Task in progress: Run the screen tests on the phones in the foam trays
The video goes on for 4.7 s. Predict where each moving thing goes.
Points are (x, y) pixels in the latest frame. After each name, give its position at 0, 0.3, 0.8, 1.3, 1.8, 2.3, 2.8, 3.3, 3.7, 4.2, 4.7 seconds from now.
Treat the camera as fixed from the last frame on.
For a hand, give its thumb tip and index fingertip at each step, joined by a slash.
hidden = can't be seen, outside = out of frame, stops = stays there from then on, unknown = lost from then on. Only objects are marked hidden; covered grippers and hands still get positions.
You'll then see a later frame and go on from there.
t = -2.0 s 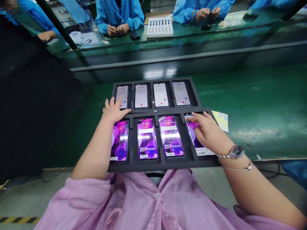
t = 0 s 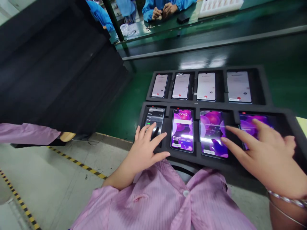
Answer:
left hand: (169, 153)/(166, 135) (180, 162)/(176, 140) (174, 137)/(167, 116) (173, 142)/(169, 128) (176, 144)/(171, 127) (180, 148)/(176, 129) (168, 166)/(165, 149) (171, 159)/(172, 142) (177, 150)/(174, 134) (175, 144)/(171, 125) (176, 148)/(175, 134)

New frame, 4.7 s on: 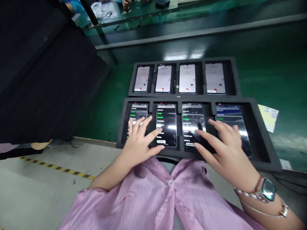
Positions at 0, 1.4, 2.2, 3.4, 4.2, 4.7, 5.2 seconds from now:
left hand: (161, 143)/(159, 129) (163, 146)/(156, 127) (159, 143)/(151, 120) (135, 135)/(126, 119) (152, 127)/(156, 112) (152, 129)/(153, 120) (161, 142)/(157, 125)
right hand: (199, 143)/(196, 132) (191, 148)/(199, 127) (189, 148)/(199, 123) (225, 149)/(237, 131) (219, 131)/(220, 110) (224, 141)/(225, 121) (192, 150)/(196, 129)

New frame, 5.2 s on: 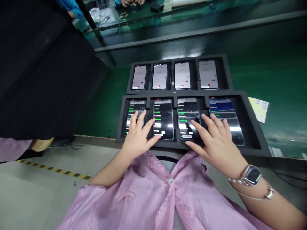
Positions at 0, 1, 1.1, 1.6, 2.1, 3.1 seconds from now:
left hand: (159, 135)/(154, 120) (166, 149)/(160, 128) (166, 149)/(160, 128) (166, 149)/(160, 128) (165, 149)/(160, 128) (166, 144)/(158, 118)
right hand: (188, 141)/(191, 122) (183, 147)/(184, 134) (183, 147)/(184, 134) (184, 147)/(184, 134) (183, 147)/(184, 134) (181, 149)/(185, 124)

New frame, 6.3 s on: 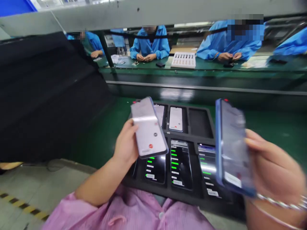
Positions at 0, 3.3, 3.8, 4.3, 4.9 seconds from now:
blue-edged smartphone: (149, 127) hidden hidden (136, 136) (150, 130)
blue-edged smartphone: (234, 147) hidden (198, 135) (196, 137) (195, 134)

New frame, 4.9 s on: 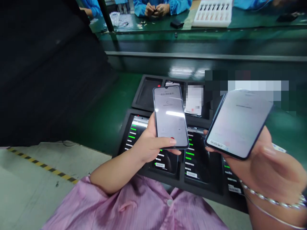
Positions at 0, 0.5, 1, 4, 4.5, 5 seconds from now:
blue-edged smartphone: (171, 117) (173, 121) (149, 83) (151, 95) stops
blue-edged smartphone: (173, 86) (173, 86) (173, 86) hidden hidden (166, 112)
blue-edged smartphone: (194, 100) (194, 100) (194, 100) (232, 123) (227, 127) (227, 122)
blue-edged smartphone: (239, 123) (242, 123) (241, 98) (287, 104) (287, 104) hidden
left hand: (178, 142)/(165, 109) (177, 141)/(164, 108) (143, 71)/(146, 76) unknown
right hand: (257, 140)/(241, 114) (255, 141)/(240, 111) (252, 88)/(246, 92) (252, 119)/(250, 115) (243, 118)/(226, 116) (239, 137)/(226, 107)

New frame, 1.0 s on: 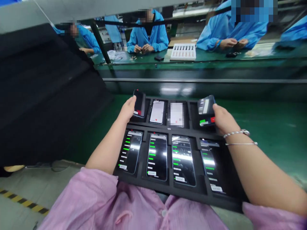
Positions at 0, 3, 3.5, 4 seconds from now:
blue-edged smartphone: (139, 103) (141, 112) stops
blue-edged smartphone: (157, 112) hidden hidden (149, 125)
blue-edged smartphone: (177, 114) (197, 130) (196, 133) (193, 130)
blue-edged smartphone: (207, 111) (219, 115) (219, 115) hidden
right hand: (212, 104)/(210, 107) (207, 126)/(208, 123) (204, 126)/(195, 125) (201, 139)/(192, 119)

